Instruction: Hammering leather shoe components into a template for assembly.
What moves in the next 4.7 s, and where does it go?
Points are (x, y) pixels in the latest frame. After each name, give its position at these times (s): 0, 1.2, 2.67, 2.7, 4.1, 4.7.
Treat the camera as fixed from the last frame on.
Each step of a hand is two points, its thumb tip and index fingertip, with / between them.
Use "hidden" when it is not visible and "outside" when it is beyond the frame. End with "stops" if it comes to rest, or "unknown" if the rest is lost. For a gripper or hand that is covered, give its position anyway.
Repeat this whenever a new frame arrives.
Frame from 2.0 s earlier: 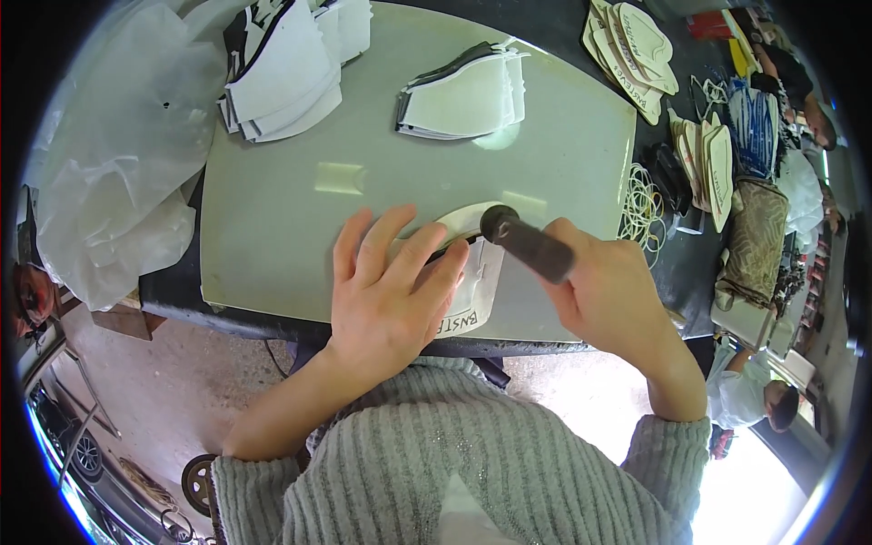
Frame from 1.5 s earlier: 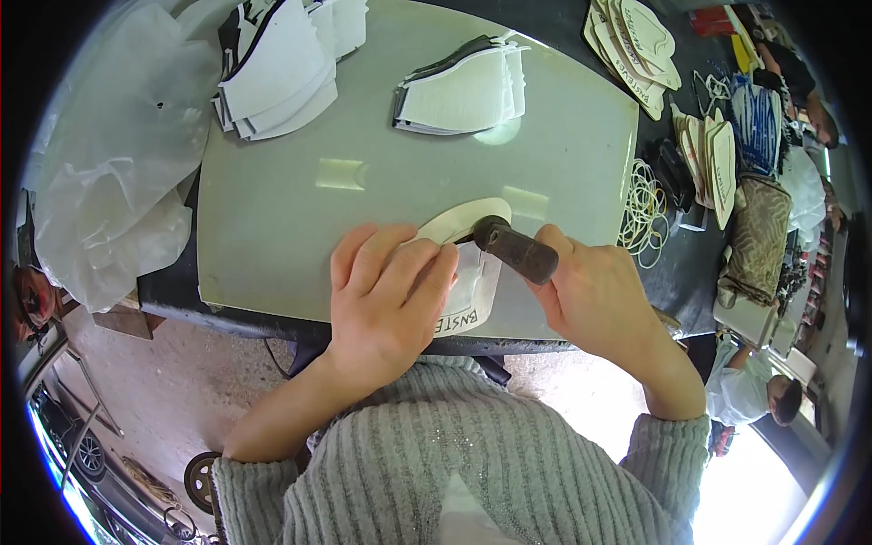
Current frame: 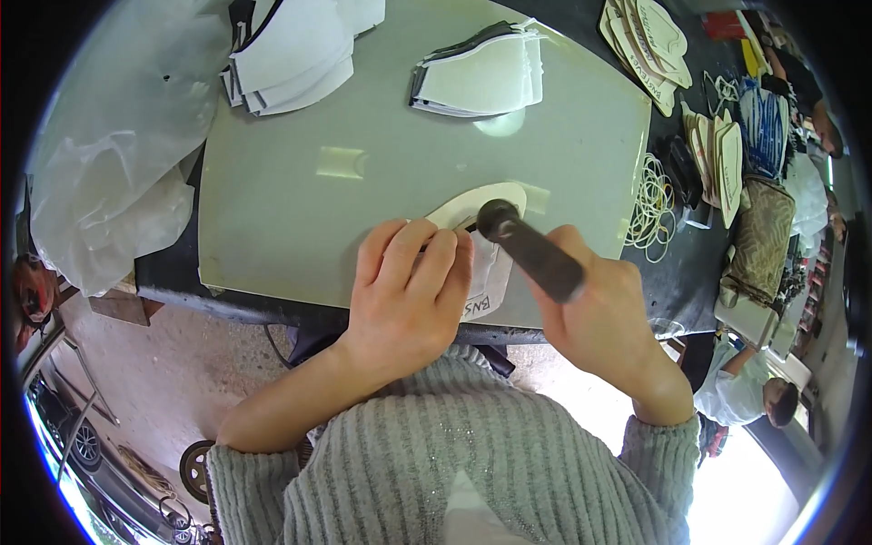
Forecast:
wooden-handled hammer: (540, 256) (527, 248) (498, 264) (498, 264) (486, 270) (561, 234)
cream template marked BNSTEVEZ: (471, 256) (464, 257) (454, 262) (453, 263) (450, 268) (462, 261)
white leather piece with black trim: (480, 266) (461, 271) (451, 279) (450, 280) (442, 282) (466, 266)
left hand: (454, 274)/(460, 243) (422, 268)/(434, 241) (409, 284)/(418, 266) (408, 285)/(416, 268) (411, 285)/(386, 281) (443, 258)/(443, 261)
right hand: (524, 274)/(558, 268) (520, 271)/(548, 261) (497, 275)/(532, 257) (498, 275)/(533, 256) (448, 287)/(489, 273) (545, 255)/(568, 252)

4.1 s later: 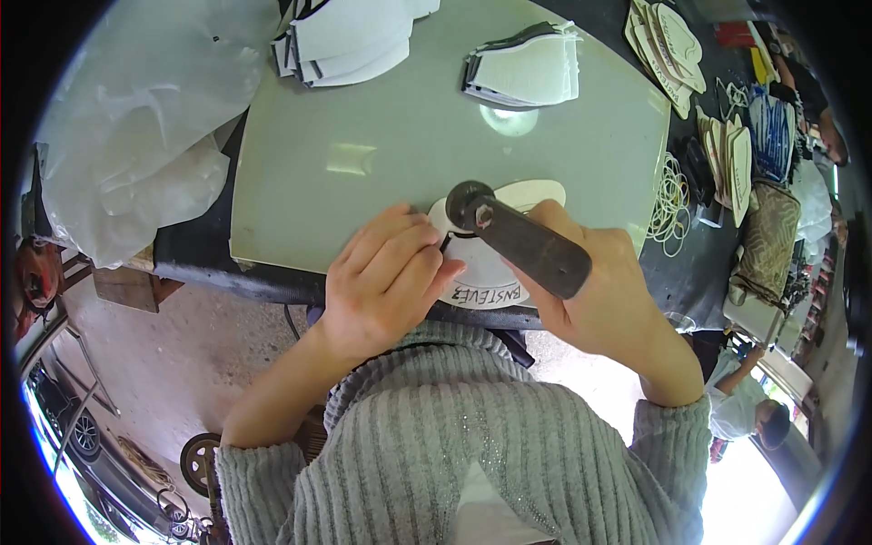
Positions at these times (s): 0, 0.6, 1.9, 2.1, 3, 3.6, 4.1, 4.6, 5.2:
wooden-handled hammer: (531, 248) (595, 219) (562, 217) (620, 188) (592, 246) (573, 227) (568, 227) (569, 226) (540, 189)
cream template marked BNSTEVEZ: (490, 248) (504, 241) (475, 235) stops
white leather piece with black trim: (482, 262) (508, 246) (479, 246) (479, 246) (479, 246) (479, 246) (479, 246) (490, 234) (503, 219)
left hand: (452, 264)/(431, 257) (488, 236)/(490, 238) (420, 202)/(415, 187) (435, 209)/(427, 192) (500, 204)/(477, 204) (486, 211)/(487, 201) (491, 204)/(485, 193) (484, 213)/(488, 200) (483, 263)/(509, 243)
right hand: (495, 263)/(532, 252) (582, 238)/(600, 238) (550, 229)/(575, 231) (602, 204)/(602, 219) (583, 222)/(563, 240) (557, 211)/(542, 232) (556, 206)/(536, 227) (553, 208)/(536, 228) (534, 203)/(553, 201)

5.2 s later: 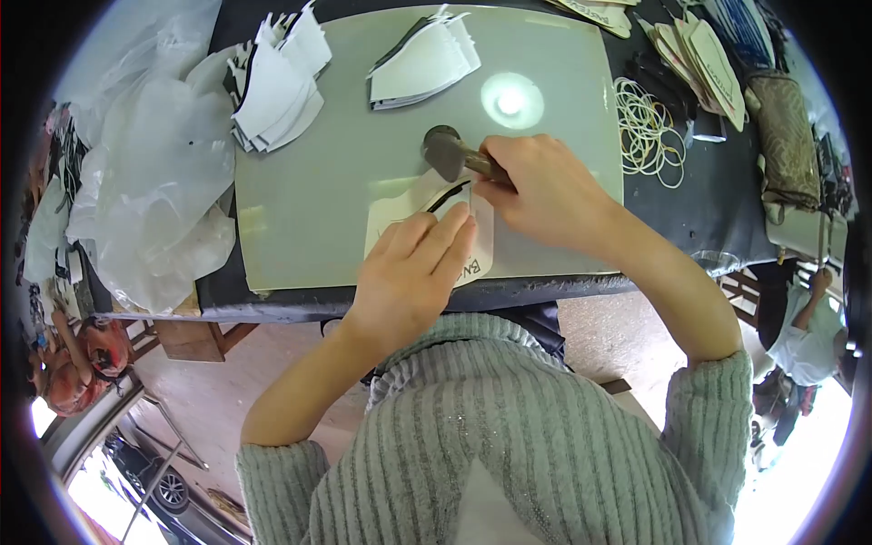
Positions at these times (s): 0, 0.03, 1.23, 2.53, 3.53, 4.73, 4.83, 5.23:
wooden-handled hammer: (480, 163) (478, 163) (488, 146) (491, 146) (490, 153) (505, 180) (527, 142) (491, 195)
white leather piece with black trim: (455, 203) (455, 201) (457, 208) (464, 206) (448, 225) (458, 226) (455, 223) (458, 230)
left hand: (452, 249)/(464, 223) (453, 250)/(465, 223) (460, 263)/(470, 223) (454, 265)/(470, 227) (445, 260)/(473, 226) (449, 265)/(451, 231) (449, 266)/(452, 234) (443, 271)/(445, 244)
right hand: (478, 178)/(499, 169) (478, 181)/(499, 172) (455, 167)/(482, 176) (471, 175)/(494, 175) (484, 174)/(507, 177) (493, 201)/(531, 197) (500, 182)/(534, 186) (482, 201)/(524, 198)

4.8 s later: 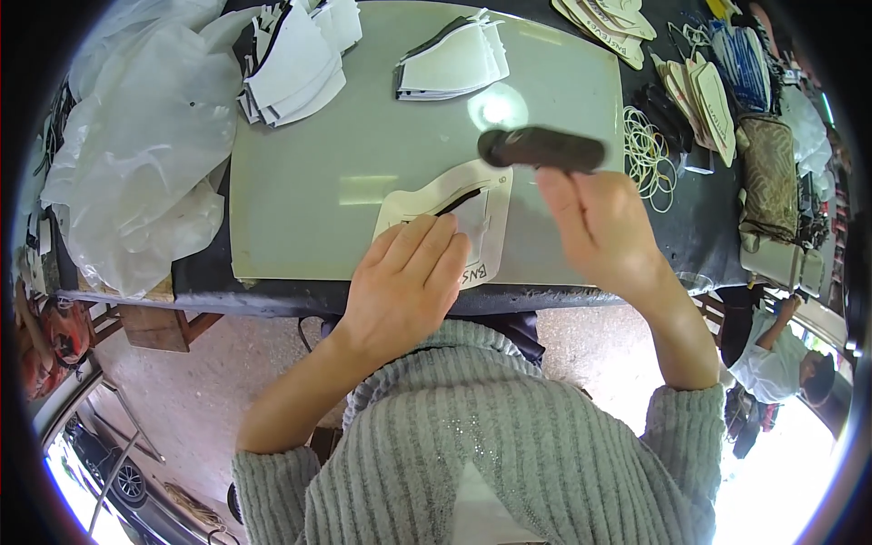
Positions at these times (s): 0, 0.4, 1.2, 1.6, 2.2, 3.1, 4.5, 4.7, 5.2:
wooden-handled hammer: (556, 158) (514, 203) (522, 203) (527, 194) (495, 206) (570, 183) (542, 189) stops
cream template marked BNSTEVEZ: (446, 226) (446, 226) (457, 226) (460, 229) (452, 228) (463, 224) stops
white leather piece with black trim: (467, 226) (470, 233) (466, 237) (467, 237) (449, 238) (310, 53) stops
left hand: (455, 269)/(465, 236) (448, 273)/(456, 246) (451, 204)/(438, 198) (447, 200)/(436, 198) (412, 207)/(417, 204) (474, 222)/(427, 216) (385, 94)/(357, 94) (458, 85)/(443, 58) (346, 29)/(337, 11)
right hand: (527, 192)/(552, 200) (507, 209)/(542, 210) (513, 217)/(547, 218) (517, 210)/(551, 214) (489, 217)/(526, 224) (547, 147)/(535, 189) (531, 158)/(508, 184) (525, 153)/(503, 178) (524, 158)/(505, 181)

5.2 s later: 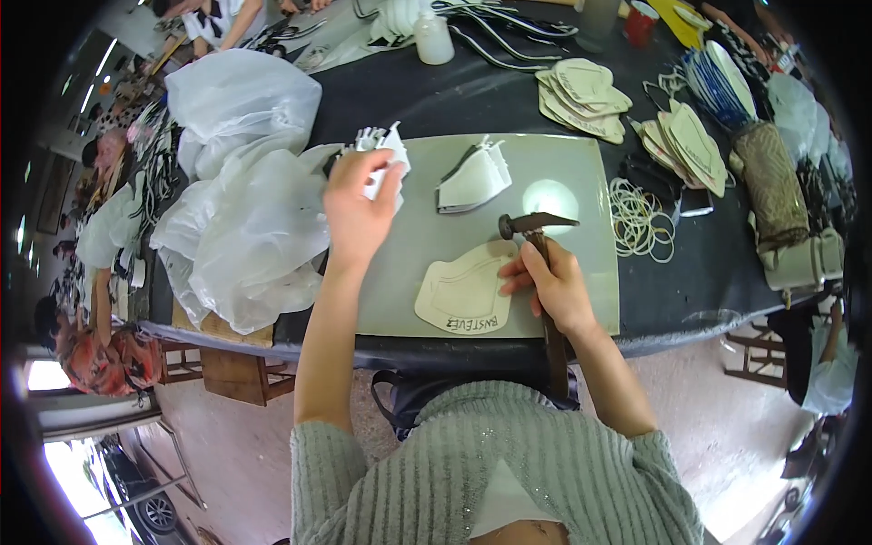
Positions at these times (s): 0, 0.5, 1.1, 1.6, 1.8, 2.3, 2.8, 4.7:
wooden-handled hammer: (542, 262) (543, 261) (542, 234) (550, 278) (550, 279) (548, 277) (547, 275) (543, 235)
cream template marked BNSTEVEZ: (465, 290) (465, 290) (465, 290) (465, 290) (465, 290) (484, 276) (485, 276) (478, 277)
white leather piece with black trim: (473, 180) (477, 174) (493, 214) (469, 273) (476, 275) (476, 275) (477, 276) (485, 276)
left hand: (395, 169)/(387, 156) (458, 193)/(457, 183) (482, 224)/(471, 213) (460, 274)/(452, 262) (469, 278)/(456, 260) (467, 283)/(454, 262) (471, 284)/(455, 261) (496, 323)/(495, 278)
right hand: (524, 243)/(517, 263) (526, 235)/(517, 251) (510, 219)/(516, 216) (524, 270)/(523, 276) (525, 268)/(524, 277) (525, 267)/(524, 276) (523, 266)/(521, 275) (532, 245)/(556, 249)

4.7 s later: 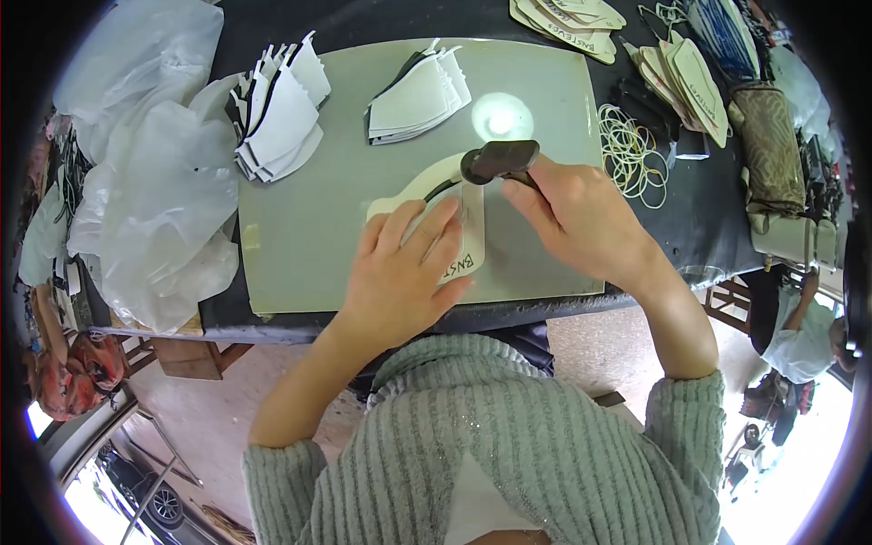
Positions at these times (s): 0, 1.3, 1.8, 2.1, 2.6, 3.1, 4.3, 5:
wooden-handled hammer: (520, 173) (501, 192) (509, 178) (501, 193) (493, 196) (503, 188) (498, 196) (490, 204)
cream template marked BNSTEVEZ: (431, 223) (451, 223) stops
white leather piece with black trim: (439, 218) (460, 222) (461, 224) (450, 228) (458, 227) stops
left hand: (456, 279)/(453, 225) (448, 222)/(447, 197) (446, 224)/(446, 199) (432, 227)/(429, 199) (441, 239)/(439, 210) (434, 235)/(428, 209) (439, 235)/(439, 207) (437, 243)/(435, 215)
right hand: (505, 188)/(536, 191) (498, 203)/(531, 193) (502, 198)/(537, 189) (495, 207)/(529, 197) (496, 215)/(527, 202) (495, 210)/(532, 200) (493, 215)/(527, 204) (488, 213)/(523, 204)

